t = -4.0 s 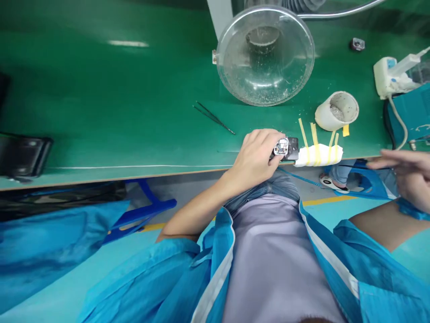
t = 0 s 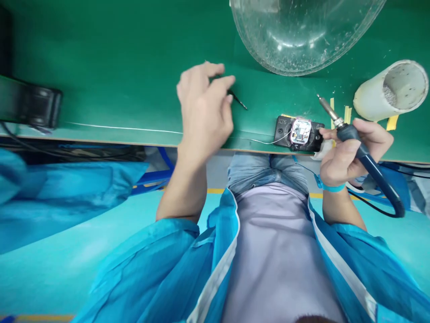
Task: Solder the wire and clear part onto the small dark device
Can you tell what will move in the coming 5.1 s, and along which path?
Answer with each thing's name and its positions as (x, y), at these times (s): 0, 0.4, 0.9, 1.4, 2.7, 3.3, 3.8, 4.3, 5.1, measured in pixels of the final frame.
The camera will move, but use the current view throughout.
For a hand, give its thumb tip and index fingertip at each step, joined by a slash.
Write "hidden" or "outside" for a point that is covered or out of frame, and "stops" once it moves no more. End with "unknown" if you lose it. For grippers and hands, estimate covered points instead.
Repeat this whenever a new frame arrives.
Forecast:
black tweezers: (232, 94) (212, 92) (227, 100) (268, 111) (268, 129) (267, 129) (269, 129) (269, 133) (272, 134)
blue soldering iron: (359, 151) (347, 146) (341, 142) (343, 139) hidden (344, 162) (352, 154) (361, 147) (355, 158)
left hand: (241, 106)/(232, 81) (214, 100)/(202, 95) (262, 116)/(257, 106) (285, 121)/(289, 118) (287, 130)/(291, 126) (287, 129)/(295, 129) (288, 128)/(292, 125) (290, 130)/(291, 125) (290, 133)/(292, 127)
right hand: (345, 143)/(351, 120) (329, 143)/(352, 107) (323, 142)/(344, 102) (322, 145)/(349, 106) unknown

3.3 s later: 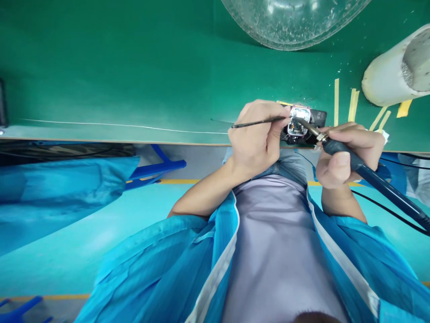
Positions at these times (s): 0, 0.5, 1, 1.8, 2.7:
blue soldering iron: (351, 160) (361, 152) (371, 142) (365, 155) (361, 157)
right hand: (334, 158)/(329, 133) (364, 151)/(351, 126) (377, 136)/(360, 116) (351, 147)/(342, 120) (345, 147)/(333, 128)

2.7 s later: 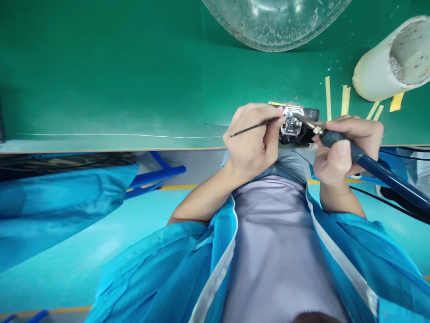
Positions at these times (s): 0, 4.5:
right hand: (337, 144)/(325, 125) (347, 127)/(369, 95)

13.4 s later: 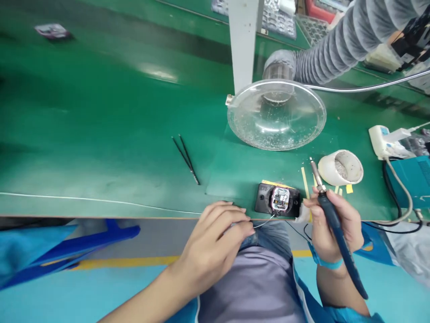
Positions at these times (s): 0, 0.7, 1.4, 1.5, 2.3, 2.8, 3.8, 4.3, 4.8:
black tweezers: (187, 161) (187, 161) (187, 161) (187, 161) (187, 161) (168, 153) (234, 179) (243, 182) (244, 185)
blue soldering iron: (334, 224) (341, 229) (331, 235) (330, 235) (330, 222) (325, 218) (310, 218) stops
thin silver solder wire: (144, 205) (149, 192) (154, 182) (155, 183) (140, 197) (158, 201) stops
left hand: (243, 222)/(253, 229) (265, 209)/(278, 208) (259, 203)/(269, 202) (259, 203)/(269, 201) (256, 218)/(261, 206) (165, 155)/(165, 151) (260, 187)/(265, 185) (264, 187)/(269, 188) (266, 188)/(271, 190)
right hand: (308, 207)/(328, 194) (332, 227)/(325, 200) (314, 228)/(309, 208) (313, 227)/(307, 207) (318, 219)/(319, 195) (305, 216)/(314, 190) (292, 214)/(314, 186) (291, 217)/(312, 187) (291, 218)/(311, 186)

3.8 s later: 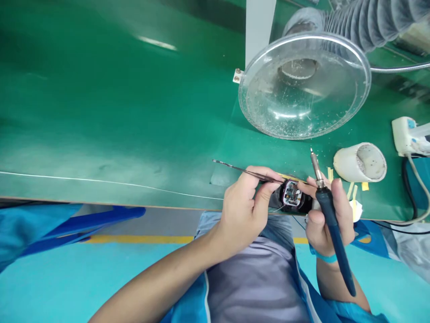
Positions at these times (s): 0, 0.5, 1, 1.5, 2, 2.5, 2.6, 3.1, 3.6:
black tweezers: (250, 173) (259, 176) (261, 179) (264, 195) (265, 202) (266, 203) (266, 203) (262, 202) (268, 205)
blue soldering iron: (331, 220) (332, 219) (332, 219) (323, 222) (354, 244) (351, 244) (356, 242) (357, 242) (353, 244)
left hand: (272, 180)/(278, 179) (276, 181)/(283, 183) (279, 181)/(285, 184) (283, 188)/(289, 189) (281, 190)/(290, 191) (281, 190)/(290, 192) (281, 190)/(289, 193) (283, 188)/(289, 189) (283, 190)/(291, 192)
right hand: (307, 213)/(338, 184) (306, 216)/(335, 185) (306, 217)/(334, 183) (296, 216)/(324, 185) (335, 235)/(324, 209) (332, 233)/(321, 210) (340, 234)/(330, 209) (343, 234)/(334, 205) (336, 233)/(326, 208)

